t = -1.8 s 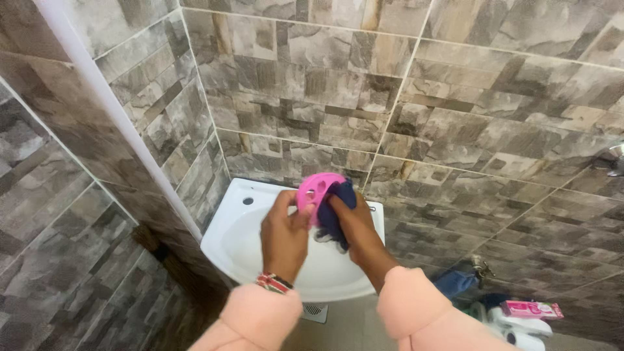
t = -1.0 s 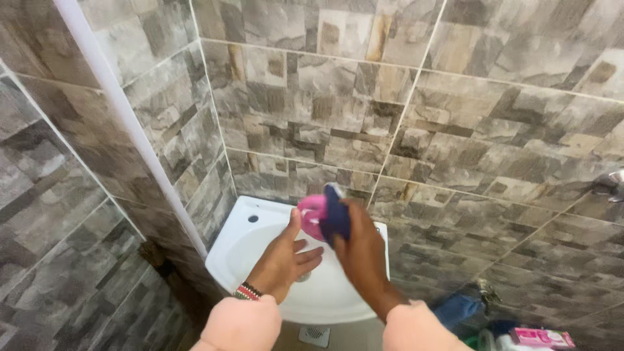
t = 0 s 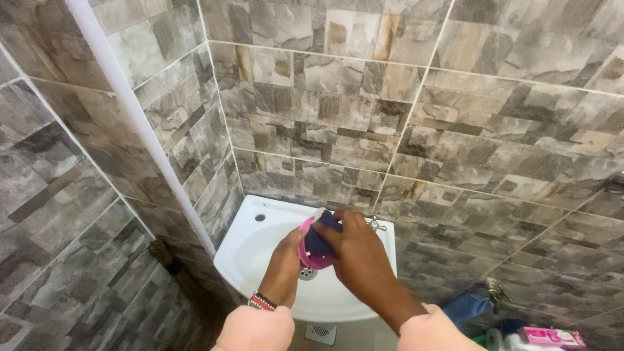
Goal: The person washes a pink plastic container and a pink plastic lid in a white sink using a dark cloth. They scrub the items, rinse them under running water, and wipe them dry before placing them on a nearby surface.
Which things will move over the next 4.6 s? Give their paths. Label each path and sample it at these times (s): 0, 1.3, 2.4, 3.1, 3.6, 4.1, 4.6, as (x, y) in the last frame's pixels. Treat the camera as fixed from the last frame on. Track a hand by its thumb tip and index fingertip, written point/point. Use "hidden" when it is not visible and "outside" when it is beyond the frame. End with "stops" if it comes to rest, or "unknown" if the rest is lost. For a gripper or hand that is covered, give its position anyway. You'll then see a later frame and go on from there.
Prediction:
pink plastic lid with holes: (313, 247) (319, 257) (328, 255) (328, 230) (328, 212) (307, 212) (313, 227)
dark blue cloth: (324, 234) (318, 234) (340, 223) (354, 236) (340, 237) (331, 214) (319, 269)
left hand: (301, 229)/(315, 228) (305, 230)/(322, 232) (323, 228)/(324, 219) (328, 224)/(323, 221) (320, 239)/(310, 213) (310, 215)/(336, 224) (326, 243)/(327, 233)
right hand: (335, 254)/(315, 225) (342, 239)/(326, 207) (353, 223)/(340, 199) (346, 221)/(355, 213) (337, 224)/(337, 215) (323, 233)/(344, 196) (343, 212)/(341, 209)

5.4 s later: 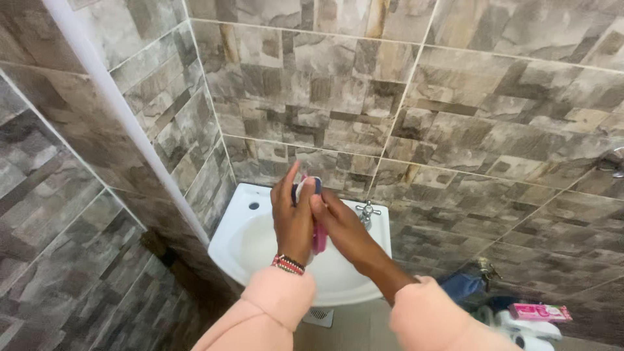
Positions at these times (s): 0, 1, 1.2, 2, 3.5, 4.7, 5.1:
pink plastic lid with holes: (320, 234) (332, 183) (347, 196) (363, 242) outside outside outside
dark blue cloth: (308, 189) (321, 230) (331, 238) (328, 278) outside outside (600, 153)
left hand: (303, 182)/(297, 168) (322, 215)/(322, 196) (342, 231)/(335, 205) (317, 265)/(325, 237) outside/(616, 243) (600, 148)/(623, 137) outside
right hand: (313, 200)/(309, 185) (337, 195)/(350, 172) (344, 178)/(356, 176) (387, 230)/(373, 232) outside outside outside

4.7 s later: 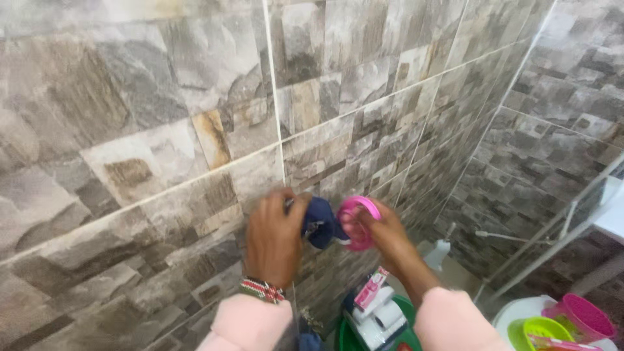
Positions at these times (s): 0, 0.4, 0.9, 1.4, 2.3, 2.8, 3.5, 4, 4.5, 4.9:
pink plastic lid with holes: (358, 222) (394, 232) (495, 288) (430, 289) (483, 290) (465, 304) (472, 319) (547, 300) (541, 285) (562, 302)
dark blue cloth: (320, 222) (293, 239) hidden hidden hidden hidden hidden hidden hidden hidden
pink and red toothbrushes: (565, 344) (565, 344) (565, 344) (565, 344) (565, 326) (568, 278) (562, 296) (545, 290) stops
left hand: (296, 216)/(304, 197) (366, 216)/(366, 187) (492, 274)/(500, 285) (425, 277)/(423, 278) (474, 278)/(477, 281) (454, 292)/(454, 292) (462, 307)/(461, 305) (528, 292)/(528, 290) (497, 313)/(493, 322) (484, 306)/(487, 307)
right hand: (356, 210)/(351, 209) (403, 219)/(393, 220) (492, 309)/(498, 279) (547, 350)/(548, 345) (552, 343)/(545, 335) (568, 301)/(560, 289) (558, 311)/(556, 289) (562, 316)/(566, 275) (537, 298)/(549, 278) (557, 315)/(584, 299)

